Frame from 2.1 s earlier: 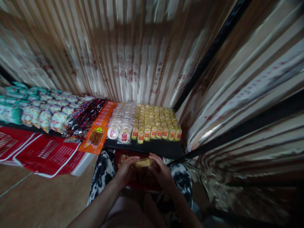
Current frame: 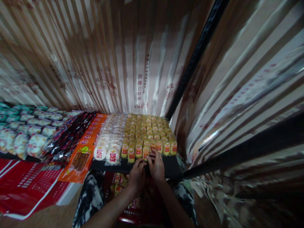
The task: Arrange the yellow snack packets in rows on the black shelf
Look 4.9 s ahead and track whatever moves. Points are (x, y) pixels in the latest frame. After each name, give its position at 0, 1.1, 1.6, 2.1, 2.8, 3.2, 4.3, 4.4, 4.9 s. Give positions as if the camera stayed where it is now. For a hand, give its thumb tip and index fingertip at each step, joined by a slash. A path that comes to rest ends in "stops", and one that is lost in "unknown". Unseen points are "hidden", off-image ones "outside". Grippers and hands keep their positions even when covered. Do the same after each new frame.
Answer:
yellow snack packet with red label: hidden hidden hidden hidden (136, 191) (141, 190) (154, 153) stops

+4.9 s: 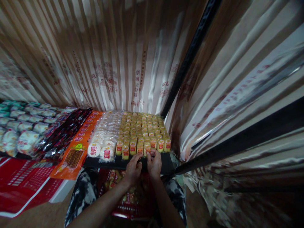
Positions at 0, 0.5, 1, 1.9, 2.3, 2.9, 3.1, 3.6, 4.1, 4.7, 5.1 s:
left hand: (139, 164)/(144, 156) (138, 163)/(143, 156) (135, 165)/(139, 162) (122, 158)/(126, 156) (120, 159)/(122, 151) (122, 159)/(121, 149) (122, 159)/(121, 149) (119, 160)/(119, 150) (119, 160)/(122, 151) (120, 158)/(122, 149) (121, 159)/(122, 148)
right hand: (149, 152)/(150, 152) (149, 151)/(149, 152) (149, 154)/(151, 149) (130, 158)/(129, 153) (128, 158)/(127, 154) (127, 157)/(129, 153) (126, 156)/(129, 151) (122, 156)/(124, 152) (122, 154)/(123, 152) (125, 154)/(124, 150) (127, 148)/(126, 141)

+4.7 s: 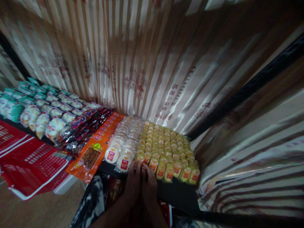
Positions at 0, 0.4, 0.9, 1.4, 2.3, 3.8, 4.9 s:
left hand: (136, 173)/(140, 163) (137, 175)/(140, 163) (137, 174)/(141, 162) (138, 174)/(141, 161) (139, 172)/(140, 158) (141, 173)/(144, 161) (147, 168)/(150, 158)
right hand: (144, 172)/(142, 166) (148, 166)/(148, 157) (147, 171)/(149, 159) (152, 150)/(151, 142) (142, 128)/(145, 125) (164, 179)/(160, 171) (148, 145)/(149, 140)

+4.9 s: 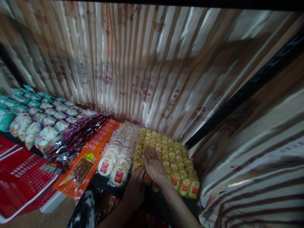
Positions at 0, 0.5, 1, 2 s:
left hand: (143, 181)/(146, 169) (141, 181)/(146, 169) (141, 181)/(146, 169) (149, 186)/(154, 178)
right hand: (143, 155)/(145, 148) (143, 141)/(146, 137) (146, 135)/(148, 131) (166, 190)/(161, 180)

